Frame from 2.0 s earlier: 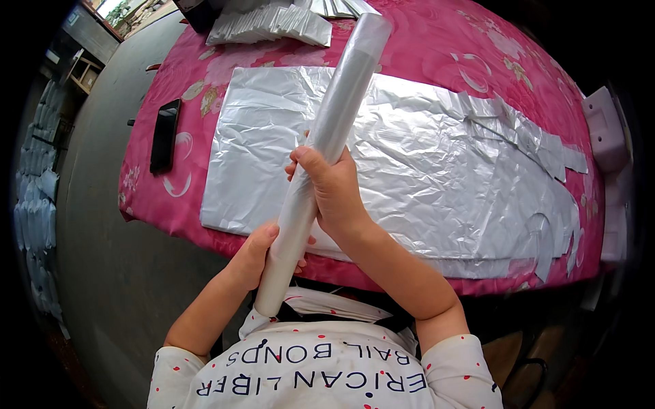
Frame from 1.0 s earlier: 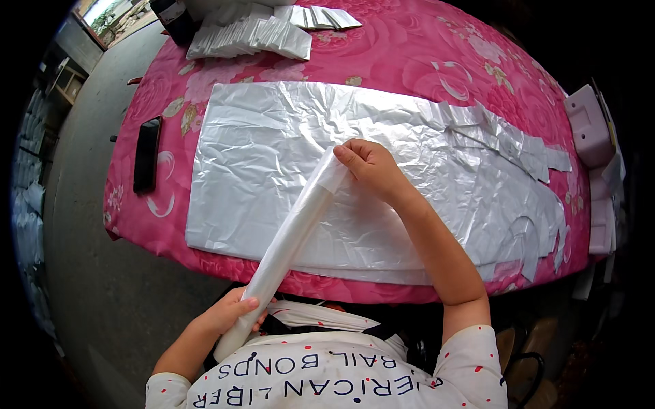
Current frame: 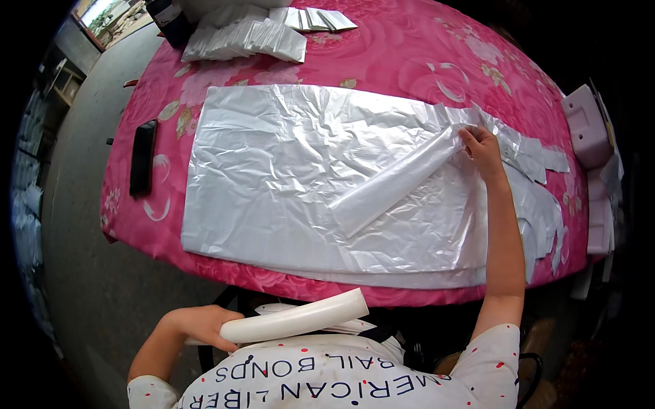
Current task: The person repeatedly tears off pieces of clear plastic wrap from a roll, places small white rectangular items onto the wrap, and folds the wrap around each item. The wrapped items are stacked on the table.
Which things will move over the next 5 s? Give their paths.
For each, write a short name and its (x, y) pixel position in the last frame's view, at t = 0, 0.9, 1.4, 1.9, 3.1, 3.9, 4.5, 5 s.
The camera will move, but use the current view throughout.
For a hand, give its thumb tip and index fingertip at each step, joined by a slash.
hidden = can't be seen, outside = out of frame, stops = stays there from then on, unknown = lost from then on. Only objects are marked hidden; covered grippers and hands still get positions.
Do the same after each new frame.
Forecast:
white plastic pipe: (297, 320) (339, 217) (374, 190) (374, 225) (363, 118) stops
clear plastic bag: (399, 182) (349, 178) (342, 192) (352, 200) (349, 215) (354, 192) (352, 185) (344, 212)
left hand: (239, 353)/(245, 335) (325, 301)/(341, 252) (333, 308)/(349, 263) (329, 305)/(357, 266) (325, 287)/(348, 264) (358, 248)/(353, 197) (338, 223)/(348, 188) (322, 245)/(341, 224)
right hand: (461, 129)/(458, 132) (395, 108)/(399, 99) (390, 212)/(390, 181) (403, 236)/(391, 206) (366, 254)/(350, 235) (364, 199)/(369, 216) (368, 213)/(354, 181) (361, 237)/(348, 227)

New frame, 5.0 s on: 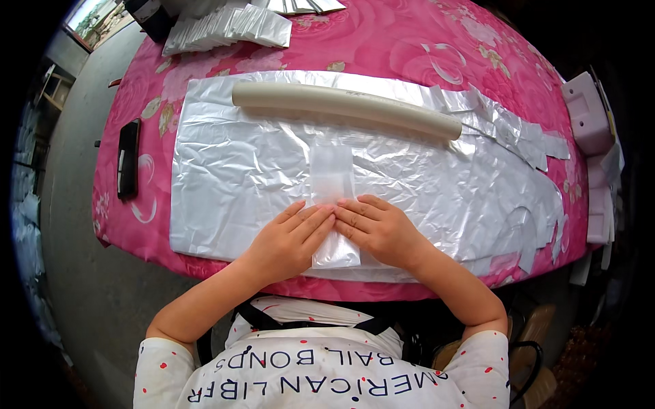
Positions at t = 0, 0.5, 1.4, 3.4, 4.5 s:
white plastic pipe: (350, 104) (350, 104) (350, 104) (336, 111) (427, 205)
clear plastic bag: (334, 204) (336, 187) (343, 182) (335, 52) (335, 52)
left hand: (311, 240)/(330, 218) (313, 211)/(309, 181) (358, 218)/(331, 150) (266, 242)/(264, 205) (435, 286)/(443, 235)
right hand: (352, 231)/(338, 221) (353, 195)/(358, 202) (345, 190)/(359, 196) (397, 122)/(399, 103) (532, 202)/(534, 197)

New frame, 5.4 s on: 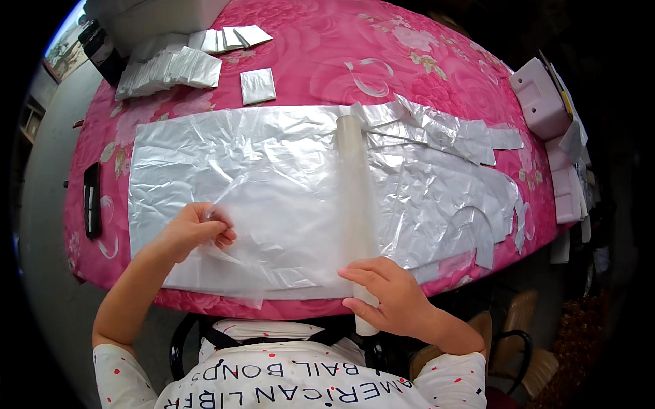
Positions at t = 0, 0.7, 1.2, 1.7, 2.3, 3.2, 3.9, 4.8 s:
white plastic pipe: (358, 220) (358, 226) (351, 226) (353, 223) (353, 223) (353, 229) (203, 242) (147, 231)
clear plastic bag: (281, 210) (271, 198) (272, 199) (285, 187) (283, 170) (251, 188) (211, 204) (153, 192)
left hand: (225, 229)/(230, 227) (335, 242)/(344, 206) (338, 244)/(335, 202) (333, 245)/(332, 202) (343, 245)/(337, 203) (296, 120)/(323, 137) (107, 206)/(143, 201) (181, 328)/(175, 297)
right hand: (347, 300)/(347, 270) (353, 319)/(364, 306) (345, 218)/(363, 222) (415, 89)/(409, 82) (200, 155)/(200, 158) (365, 247)/(362, 219) (172, 318)/(157, 302) (122, 215)/(147, 169)

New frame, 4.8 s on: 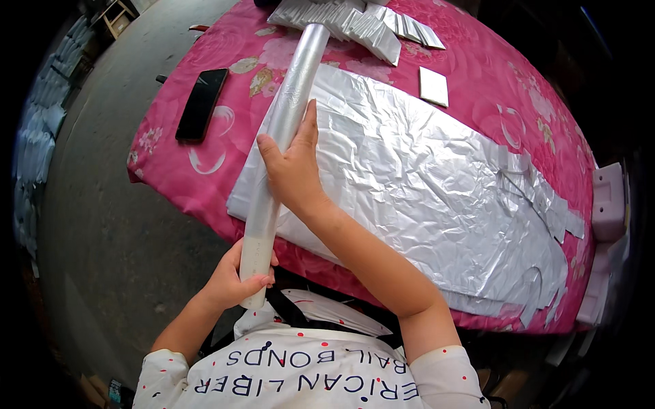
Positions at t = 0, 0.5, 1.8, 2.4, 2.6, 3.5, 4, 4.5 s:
white plastic pipe: (276, 164) (361, 179) (342, 245) (328, 255) (322, 258) (369, 246) (389, 219) (382, 232)
clear plastic bag: (285, 128) (370, 139) (365, 223) (356, 231) (350, 234) (394, 206) (396, 195) (389, 199)
left hand: (270, 280)/(272, 244) (335, 294)/(340, 277) (303, 270)/(302, 283) (296, 280)/(301, 293) (296, 286)/(299, 293) (347, 252)/(366, 225) (347, 290)/(375, 254) (359, 303)/(379, 263)
right hand: (262, 134)/(312, 102) (377, 139)/(359, 123) (444, 156)/(437, 150) (436, 176)/(430, 179) (420, 186)/(417, 193) (463, 149)/(460, 155) (448, 143)/(447, 146) (405, 257)/(403, 222)

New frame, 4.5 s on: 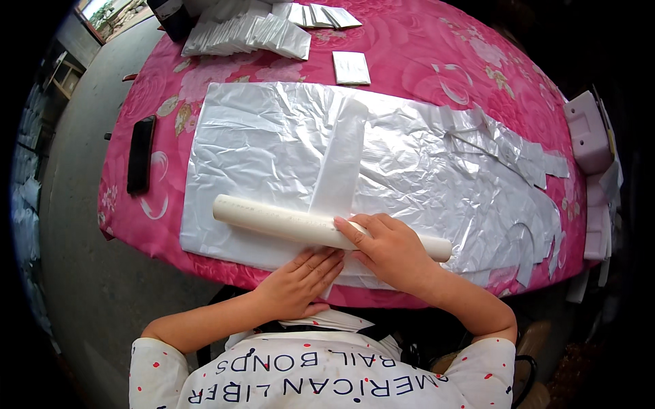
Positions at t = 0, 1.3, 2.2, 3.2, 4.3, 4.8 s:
white plastic pipe: (330, 231) (332, 121) stops
clear plastic bag: (335, 194) (329, 205) (335, 211) (334, 182) (342, 194) (347, 192)
left hand: (329, 306)/(337, 262) (313, 299)/(338, 283) (315, 233)/(322, 209) (323, 232)/(326, 191) (327, 210)/(314, 167) (362, 215)/(349, 160)
right hand: (358, 252)/(343, 218) (359, 158)/(337, 134) (348, 231)/(345, 220) (348, 215)/(339, 180) (359, 207)/(359, 208) (357, 198)/(359, 207)

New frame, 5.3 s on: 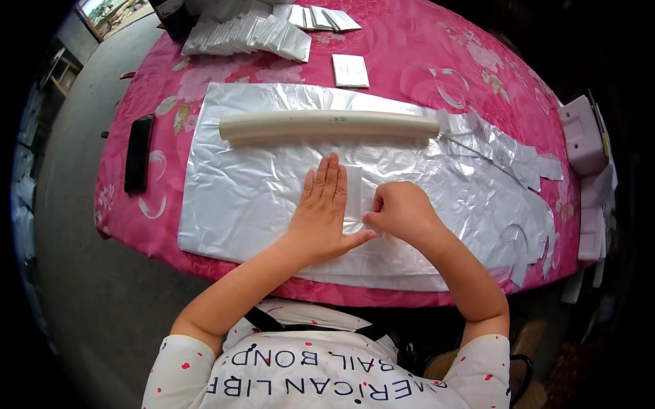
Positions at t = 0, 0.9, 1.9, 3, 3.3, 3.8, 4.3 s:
white plastic pipe: (332, 125) (332, 125) (327, 132) (402, 222) (408, 224) (419, 220) (411, 224)
clear plastic bag: (346, 194) hidden (360, 66) stops
clear plastic bag: (384, 174) (384, 174) (384, 174) (400, 202) (425, 201) (361, 213) (353, 193)
left hand: (368, 232)/(338, 165) (257, 298)/(257, 289) (285, 281)/(290, 263) (413, 268)/(425, 224) (420, 272)/(436, 235) (290, 222)/(295, 221) (307, 208)/(324, 178)
right hand: (374, 216)/(382, 211) (251, 296)/(242, 281) (383, 138)/(389, 113) (528, 230)/(529, 226) (525, 229)/(527, 227) (404, 296)/(412, 284) (394, 306)/(402, 300)

